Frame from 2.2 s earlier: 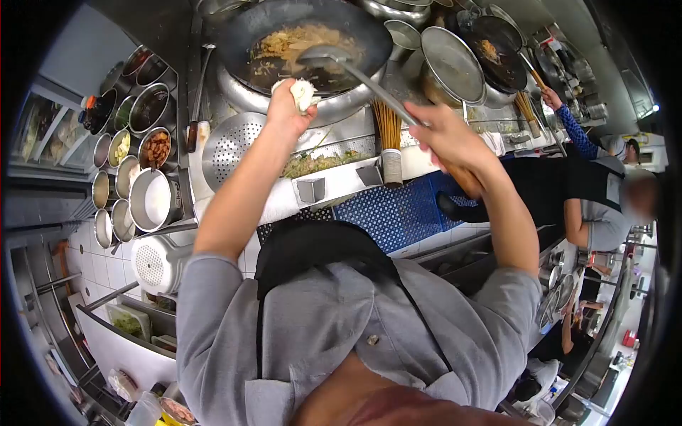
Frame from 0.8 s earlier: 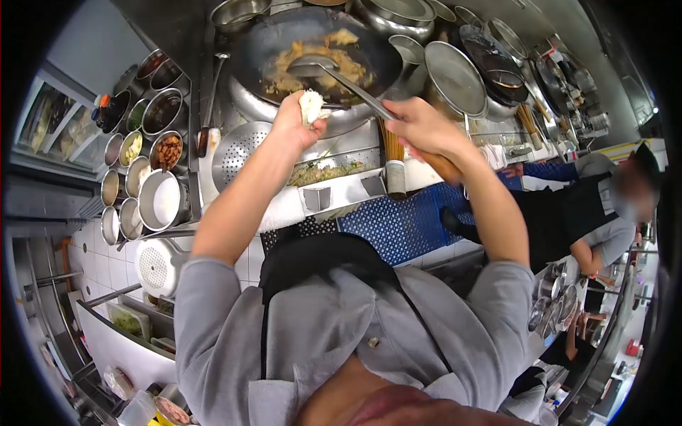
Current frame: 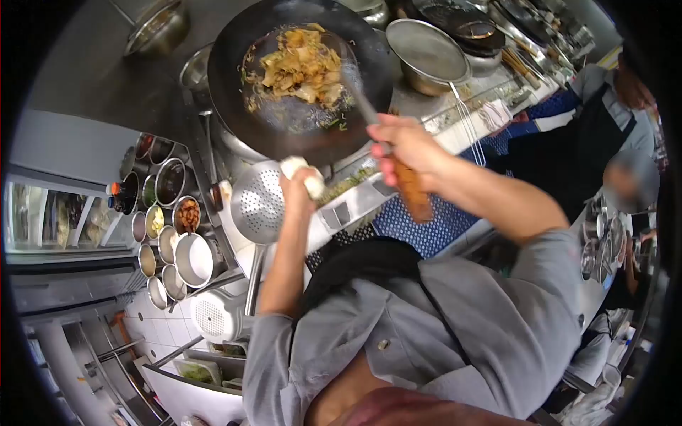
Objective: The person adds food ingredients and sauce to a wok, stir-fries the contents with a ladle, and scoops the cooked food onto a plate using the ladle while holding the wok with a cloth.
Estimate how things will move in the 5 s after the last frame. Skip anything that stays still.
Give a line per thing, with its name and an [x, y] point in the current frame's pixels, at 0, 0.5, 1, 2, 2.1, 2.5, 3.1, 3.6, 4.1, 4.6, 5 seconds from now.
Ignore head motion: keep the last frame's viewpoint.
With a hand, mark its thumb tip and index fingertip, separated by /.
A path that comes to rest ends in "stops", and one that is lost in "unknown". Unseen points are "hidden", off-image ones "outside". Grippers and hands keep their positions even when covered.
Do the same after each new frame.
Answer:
large black wok: [300, 80] [308, 96] [316, 95] [303, 125] [320, 133] [455, 242] [497, 268] [488, 267] [480, 274] [485, 278] [485, 273]
steel ladle with wooden handle: [371, 119] [383, 161] [383, 161] [370, 204] [388, 238] [463, 347] [522, 351] [513, 350] [515, 353] [514, 355] [514, 361]
bunched white cloth: [304, 177] [293, 179] [302, 182] [274, 205] [274, 223] [347, 260] [419, 274] [416, 273] [406, 271] [417, 273] [419, 271]
golden stir-fried food: [298, 67] [311, 114] [312, 111] [303, 140] [319, 155] [451, 272] [476, 269] [467, 269] [459, 273] [464, 275] [467, 272]
left hand: [309, 166]/[303, 160] [292, 166]/[293, 167] [301, 167]/[305, 168] [280, 194]/[280, 189] [278, 215]/[279, 208] [360, 255]/[364, 255] [430, 271]/[431, 271] [428, 270]/[427, 269] [419, 268]/[417, 266] [429, 270]/[428, 268] [430, 266]/[429, 266]
right hand: [372, 131]/[370, 131] [407, 202]/[399, 208] [389, 185]/[388, 191] [376, 211]/[357, 210] [392, 250]/[370, 244] [463, 364]/[456, 352] [514, 352]/[511, 355] [505, 354]/[513, 352] [504, 358]/[516, 359] [500, 361]/[514, 360] [498, 367]/[505, 361]

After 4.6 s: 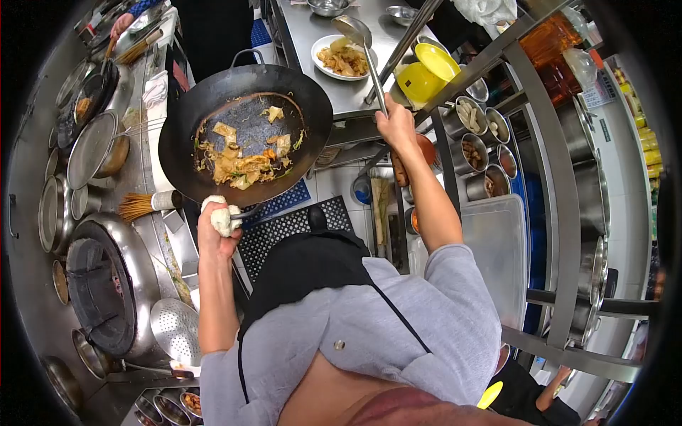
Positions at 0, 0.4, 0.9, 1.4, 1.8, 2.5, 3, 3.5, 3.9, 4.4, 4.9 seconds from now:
large black wok: [246, 136] [243, 136] [224, 131] [219, 143] [212, 143] [218, 167] [238, 140] [236, 150] [238, 147] [231, 142] [219, 147]
steel ladle with wooden handle: [380, 96] [376, 97] [303, 157] [295, 179] [302, 175] [272, 209] [375, 104] [382, 88] [379, 89] [276, 135] [300, 147]
bunched white cloth: [223, 216] [223, 213] [222, 222] [214, 226] [228, 216] [216, 240] [217, 223] [220, 226] [218, 224] [221, 228] [211, 227]
golden stir-fried food: [243, 160] [243, 156] [225, 150] [227, 163] [223, 160] [203, 175] [337, 48] [343, 59] stops
left hand: [222, 202]/[221, 203] [221, 200]/[222, 200] [220, 208]/[220, 208] [211, 210]/[212, 212] [229, 205]/[224, 203] [213, 227]/[215, 227] [214, 209]/[214, 211] [217, 212]/[217, 213] [216, 210]/[216, 211] [219, 213]/[220, 214] [208, 212]/[210, 216]
right hand: [380, 114]/[385, 96] [374, 119]/[370, 108] [321, 191]/[314, 166] [331, 202]/[309, 172] [302, 195]/[299, 194] [288, 215]/[271, 218] [371, 118]/[369, 117] [379, 101]/[378, 92] [375, 104]/[384, 88] [293, 161]/[283, 133] [323, 177]/[313, 149]

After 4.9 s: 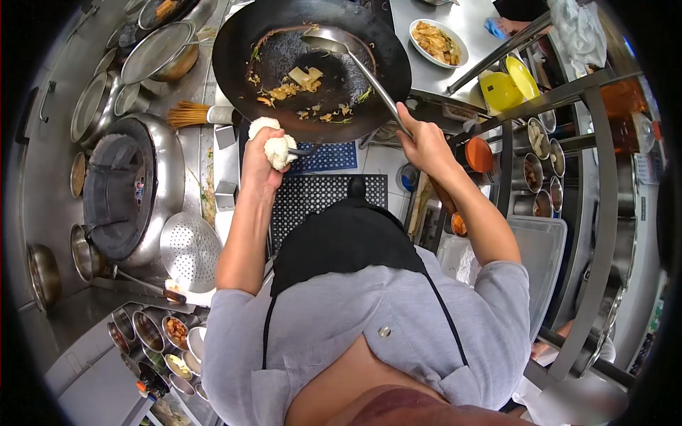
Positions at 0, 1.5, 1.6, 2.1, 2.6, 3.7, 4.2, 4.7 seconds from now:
large black wok: [312, 69] [307, 84] [305, 82] [312, 98] [338, 53] [328, 45] [139, 141] [110, 204]
steel ladle with wooden handle: [388, 101] [394, 154] [367, 165] [361, 143] [467, 82] [454, 76] [171, 43] [141, 173]
bunched white cloth: [275, 144] [277, 146] [285, 143] [269, 159] [277, 115] [255, 120] [155, 254] [144, 262]
left hand: [277, 128]/[277, 133] [281, 130]/[278, 133] [290, 128]/[286, 129] [268, 142]/[269, 144] [282, 99]/[281, 103] [252, 105]/[260, 108] [139, 240]/[154, 239] [131, 256]/[137, 252]
right hand: [404, 135]/[403, 105] [397, 173]/[391, 153] [375, 175]/[364, 166] [388, 157]/[368, 148] [464, 95]/[472, 84] [443, 103]/[446, 101] [218, 100]/[221, 108] [193, 184]/[204, 178]

